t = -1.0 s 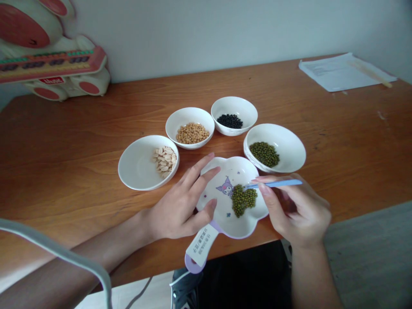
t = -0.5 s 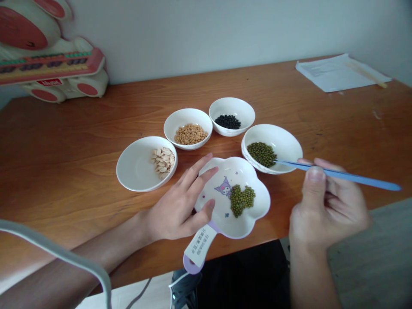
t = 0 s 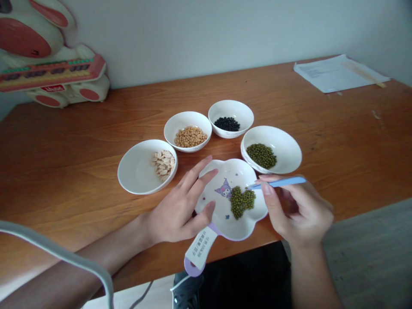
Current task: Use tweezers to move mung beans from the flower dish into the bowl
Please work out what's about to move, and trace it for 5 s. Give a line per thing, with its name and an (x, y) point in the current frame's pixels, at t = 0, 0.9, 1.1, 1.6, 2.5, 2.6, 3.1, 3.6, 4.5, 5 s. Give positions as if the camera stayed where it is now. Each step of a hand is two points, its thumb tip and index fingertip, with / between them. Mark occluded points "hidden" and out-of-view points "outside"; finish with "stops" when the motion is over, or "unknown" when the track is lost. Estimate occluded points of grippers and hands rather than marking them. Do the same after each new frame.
blue tweezers: (277, 184) (270, 186) (270, 186) (269, 186) (281, 186) (278, 187) (277, 185) (269, 185) (269, 185) (340, 176)
right hand: (262, 188)/(260, 182) (258, 190)/(254, 186) (257, 190)/(253, 185) (256, 189)/(251, 184) (264, 190)/(262, 186) (263, 191)/(261, 189) (262, 188)/(260, 184) (256, 189)/(253, 183) (256, 189)/(252, 183) (310, 173)/(321, 158)

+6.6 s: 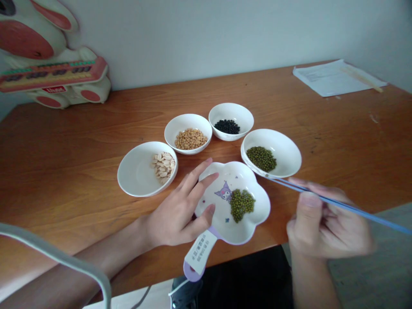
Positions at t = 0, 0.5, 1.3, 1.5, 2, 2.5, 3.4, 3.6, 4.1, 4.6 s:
blue tweezers: (338, 203) (289, 191) (268, 190) (268, 190) (346, 182) (282, 192) (269, 187) (270, 188) (264, 187) (264, 187)
right hand: (296, 188)/(307, 181) (267, 192)/(267, 185) (255, 194)/(250, 189) (254, 193)/(249, 188) (316, 178)/(328, 164) (261, 194)/(260, 186) (256, 192)/(252, 186) (256, 193)/(252, 187) (254, 191)/(248, 187) (253, 191)/(247, 186)

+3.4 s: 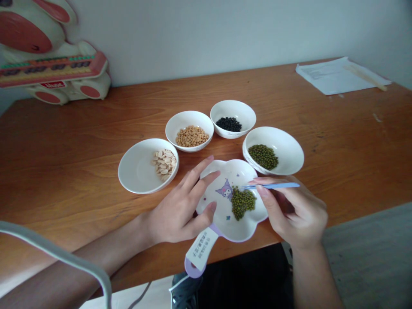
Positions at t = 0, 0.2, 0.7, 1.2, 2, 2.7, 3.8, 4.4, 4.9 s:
blue tweezers: (271, 185) (272, 186) (266, 186) (265, 185) (355, 187) (314, 194) (309, 190) (316, 197) (301, 207)
right hand: (258, 190)/(254, 184) (257, 191)/(254, 185) (255, 189)/(250, 185) (255, 189)/(249, 184) (321, 179)/(329, 172) (286, 192)/(288, 187) (284, 191)/(291, 185) (276, 194)/(288, 180) (269, 205)/(276, 188)

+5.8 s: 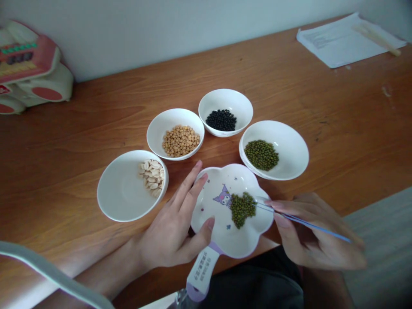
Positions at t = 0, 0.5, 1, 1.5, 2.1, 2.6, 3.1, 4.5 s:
blue tweezers: (301, 221) (293, 215) (286, 211) (363, 202) (275, 203) (275, 199) (280, 203) (272, 201)
right hand: (273, 207)/(271, 202) (268, 205)/(265, 202) (265, 204)/(261, 200) (300, 188)/(317, 178) (257, 198)/(254, 198) (259, 197)/(256, 198) (264, 199)/(261, 200) (258, 200)/(252, 198)

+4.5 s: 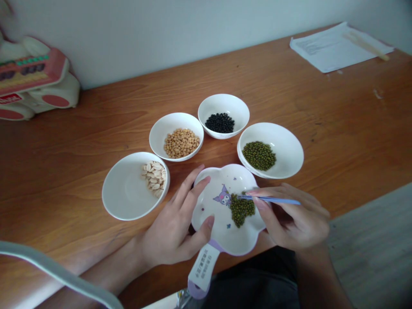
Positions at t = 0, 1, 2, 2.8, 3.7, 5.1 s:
blue tweezers: (270, 199) (270, 200) (277, 206) (266, 196) (267, 196) (263, 195)

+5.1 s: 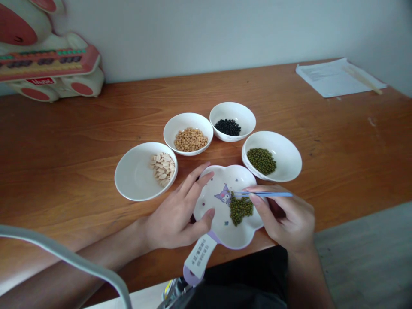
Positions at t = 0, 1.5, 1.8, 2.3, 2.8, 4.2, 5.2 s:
blue tweezers: (263, 194) (345, 193) (275, 197) (261, 195) (264, 195) (264, 198) (311, 209)
green mung bean: hidden hidden (231, 191) (231, 191) (231, 191) hidden (254, 180)
right hand: (252, 195)/(248, 195) (314, 186)/(315, 177) (258, 196)/(255, 192) (251, 195)/(245, 195) (252, 195)/(246, 193) (251, 195)/(245, 190) (280, 194)/(286, 186)

